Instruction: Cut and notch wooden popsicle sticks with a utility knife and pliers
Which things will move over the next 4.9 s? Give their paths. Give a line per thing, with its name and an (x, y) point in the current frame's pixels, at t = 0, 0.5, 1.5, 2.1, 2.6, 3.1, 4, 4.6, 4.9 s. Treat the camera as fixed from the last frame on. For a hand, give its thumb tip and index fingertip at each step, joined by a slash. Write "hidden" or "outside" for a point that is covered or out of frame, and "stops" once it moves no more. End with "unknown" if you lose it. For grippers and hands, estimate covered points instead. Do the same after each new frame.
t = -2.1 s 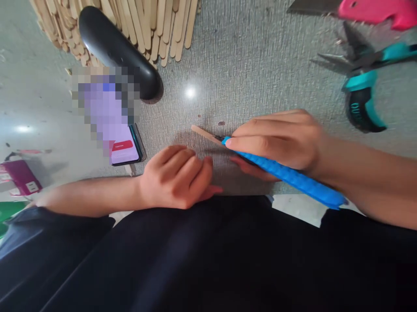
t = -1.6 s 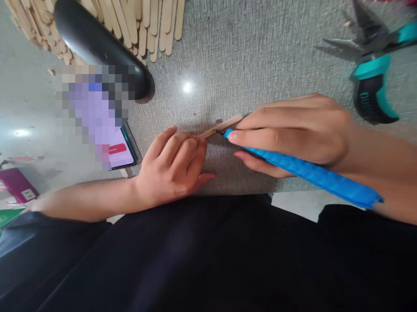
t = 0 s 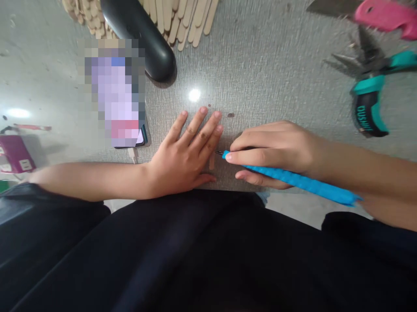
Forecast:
blue utility knife: (288, 178) (287, 176) (297, 165) (298, 167) (301, 166) (328, 150) (301, 160) (298, 164) (296, 165)
wooden popsicle stick: (212, 151) (214, 145) (216, 146) (216, 146) (215, 147) (223, 140) (220, 134) stops
left hand: (212, 170)/(228, 132) (219, 168)/(225, 115) (215, 161)/(234, 119) (212, 161)/(232, 117) (216, 164)/(227, 113) (213, 168)/(213, 148) (210, 182)/(226, 142) (210, 181)/(230, 141) (210, 182)/(230, 141)
right hand: (235, 171)/(226, 164) (235, 168)/(226, 166) (238, 165)/(232, 158) (242, 167)/(232, 160) (240, 167)/(231, 161) (253, 156)/(242, 144) (239, 148)/(238, 143) (237, 151)/(233, 145) (237, 151)/(234, 146)

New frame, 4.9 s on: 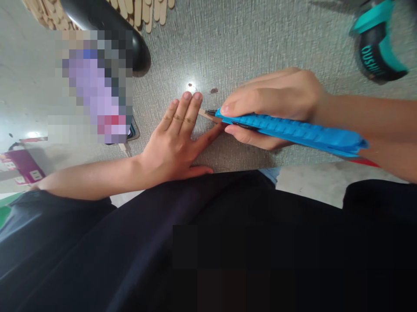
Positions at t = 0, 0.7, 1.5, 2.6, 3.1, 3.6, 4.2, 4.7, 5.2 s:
blue utility knife: (287, 129) (291, 132) (299, 133) (299, 127) (304, 118) (310, 108) (337, 93) (339, 97) hidden
wooden popsicle stick: (208, 116) (209, 116) (209, 116) (207, 120) (207, 121) (205, 121) (199, 121) (205, 129) (205, 130)
left hand: (209, 168)/(221, 122) (211, 170)/(219, 122) (218, 178)/(222, 123) (210, 143)/(205, 107) (208, 140)/(216, 103) (207, 142)/(214, 100) (213, 148)/(205, 95) (194, 120)/(192, 116) (191, 118)/(197, 116)

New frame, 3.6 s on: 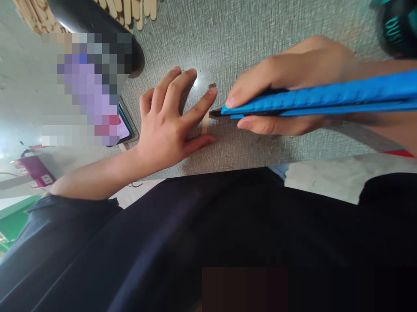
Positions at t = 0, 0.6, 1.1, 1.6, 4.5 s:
blue utility knife: (319, 99) (352, 79) (355, 84) hidden (279, 161)
wooden popsicle stick: (206, 119) (198, 119) (205, 127) (204, 129) (206, 132)
left hand: (209, 140)/(214, 95) (215, 147)/(203, 91) (193, 119)/(191, 115) (189, 117)/(195, 115) (195, 127)/(191, 134)
right hand: (238, 123)/(224, 109) (238, 104)/(231, 91) (238, 104)/(236, 87) unknown

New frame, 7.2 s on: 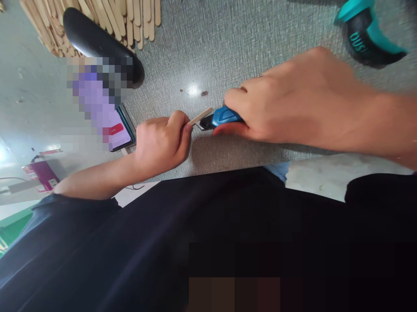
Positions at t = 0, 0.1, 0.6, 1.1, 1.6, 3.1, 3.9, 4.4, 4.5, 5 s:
blue utility knife: (267, 106) (267, 106) (266, 105) (264, 107) (258, 98) (258, 97) (262, 93) (261, 98) stops
wooden popsicle stick: (198, 119) (198, 119) (198, 118) (197, 116) (192, 115) (191, 112) (193, 114) (195, 117) stops
right hand: (212, 128)/(241, 111) (211, 128)/(241, 112) (211, 129)/(243, 110) (207, 130)/(234, 100) (201, 124)/(212, 96) (200, 121)/(209, 99) (205, 120)/(208, 104) (203, 125)/(203, 96) (203, 125)/(201, 98) (204, 123)/(198, 97)

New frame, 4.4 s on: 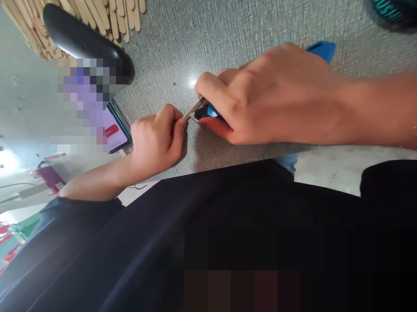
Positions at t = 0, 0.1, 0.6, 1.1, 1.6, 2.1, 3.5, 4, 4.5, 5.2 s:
blue utility knife: (262, 84) (262, 84) (263, 83) (264, 82) (264, 82) (265, 84) (271, 72) (268, 69) (278, 63) (265, 87)
right hand: (199, 120)/(198, 89) (199, 119)/(196, 90) (200, 117)/(193, 90) (201, 116)/(201, 94) (194, 112)/(191, 108) (198, 115)/(207, 90) (201, 109)/(201, 94) (204, 113)/(208, 93) (206, 107)/(212, 83) (200, 127)/(206, 95)

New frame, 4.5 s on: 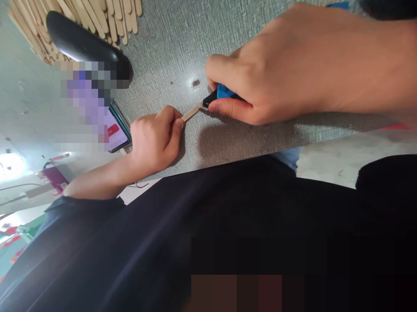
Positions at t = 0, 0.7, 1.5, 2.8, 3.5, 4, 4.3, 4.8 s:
blue utility knife: (274, 59) (261, 83) (260, 110) (265, 87) (265, 86) (270, 84) (271, 81) (273, 76)
wooden popsicle stick: (187, 116) (189, 108) (198, 125) (193, 117) (192, 118) (193, 115) stops
left hand: (182, 120)/(177, 128) (183, 117)/(178, 125) (192, 120)/(189, 132) (189, 123)/(181, 135) (189, 122)/(181, 135) (189, 122)/(178, 136) stops
right hand: (204, 105)/(210, 82) (198, 125)/(204, 94) (219, 121)/(209, 117) (198, 118)/(216, 94) (200, 119)/(203, 98) (200, 120)/(208, 92) (205, 109)/(204, 93) (204, 110)/(208, 92)

